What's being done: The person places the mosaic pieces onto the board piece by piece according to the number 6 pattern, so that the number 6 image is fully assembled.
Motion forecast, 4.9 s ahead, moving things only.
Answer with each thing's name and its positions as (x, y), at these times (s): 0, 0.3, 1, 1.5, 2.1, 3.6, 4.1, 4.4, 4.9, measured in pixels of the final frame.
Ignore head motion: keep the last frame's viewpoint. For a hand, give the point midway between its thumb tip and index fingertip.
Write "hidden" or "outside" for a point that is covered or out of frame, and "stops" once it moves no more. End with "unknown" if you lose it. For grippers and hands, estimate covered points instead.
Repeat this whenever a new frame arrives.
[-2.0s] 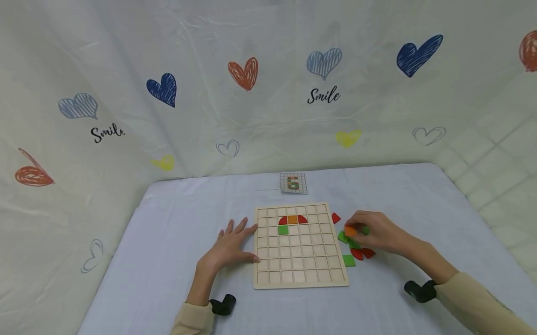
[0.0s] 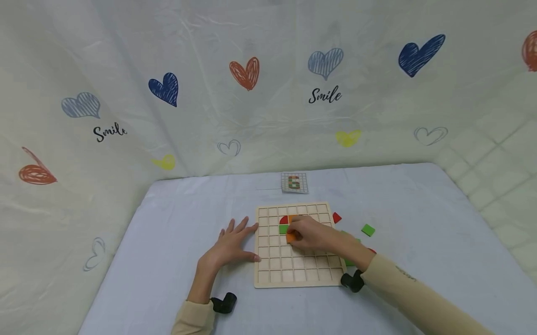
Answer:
right hand: (297, 241) (294, 242) (290, 243) (293, 241) (316, 237) (372, 235) stops

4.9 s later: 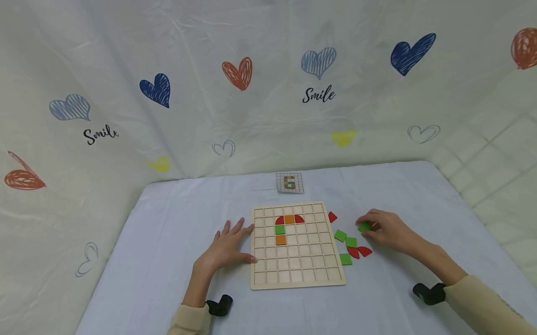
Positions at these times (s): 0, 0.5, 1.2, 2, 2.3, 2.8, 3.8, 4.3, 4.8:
green square tile: (363, 227) (358, 226) (342, 226) (320, 231) (311, 233) (300, 235) (291, 239) stops
right hand: (367, 231) (364, 229) (351, 227) (326, 234) (318, 236) (306, 239) (299, 242) (305, 239) (325, 230)

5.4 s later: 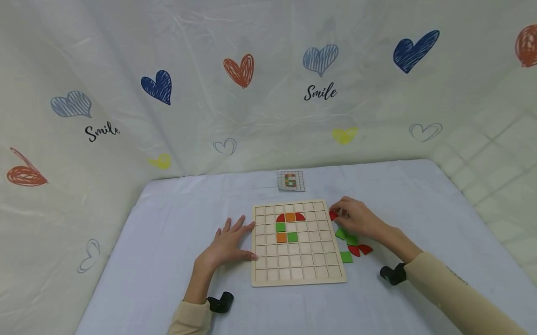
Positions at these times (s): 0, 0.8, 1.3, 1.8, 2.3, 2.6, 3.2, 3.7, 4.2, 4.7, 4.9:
red quarter-circle tile: (333, 215) (335, 216) (336, 216) (337, 214) (333, 214) (327, 218) (315, 225) (306, 233) (305, 233) stops
right hand: (341, 217) (343, 218) (343, 218) (343, 219) (338, 219) (333, 221) (320, 227) (312, 232) (312, 237) stops

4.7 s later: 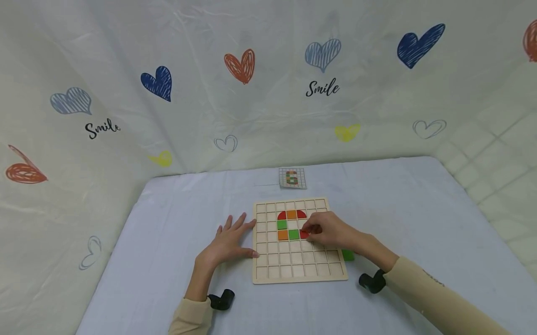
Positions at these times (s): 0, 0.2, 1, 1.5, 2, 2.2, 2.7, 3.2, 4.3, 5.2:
green square tile: (348, 255) (348, 255) (348, 255) (348, 254) (348, 254) (348, 255) (350, 257) (351, 251) (331, 245) (310, 243)
right hand: (312, 237) (313, 236) (342, 245) (351, 258) (351, 258) (352, 258) (353, 258) (356, 257) (339, 249) (318, 246)

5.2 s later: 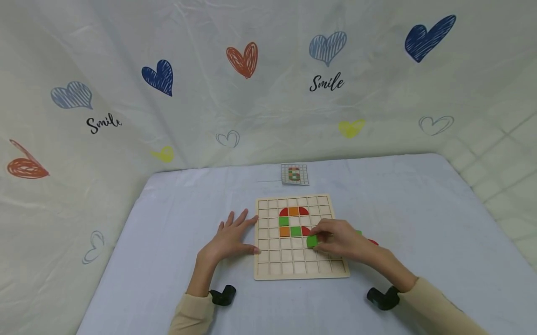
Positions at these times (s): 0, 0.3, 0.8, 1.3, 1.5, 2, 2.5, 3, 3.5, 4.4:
right hand: (320, 244) (315, 244) (311, 243) (310, 245) (310, 244) (315, 243) (316, 244) (326, 241) (343, 236) (360, 244)

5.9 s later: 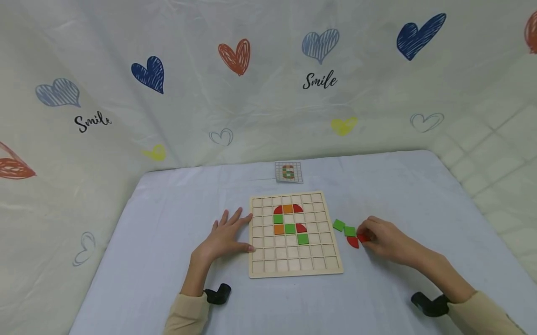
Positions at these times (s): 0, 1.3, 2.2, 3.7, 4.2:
red quarter-circle tile: (363, 238) (356, 239) (335, 244) (307, 255) (307, 255)
right hand: (368, 242) (364, 243) (340, 244) (316, 251) (314, 258)

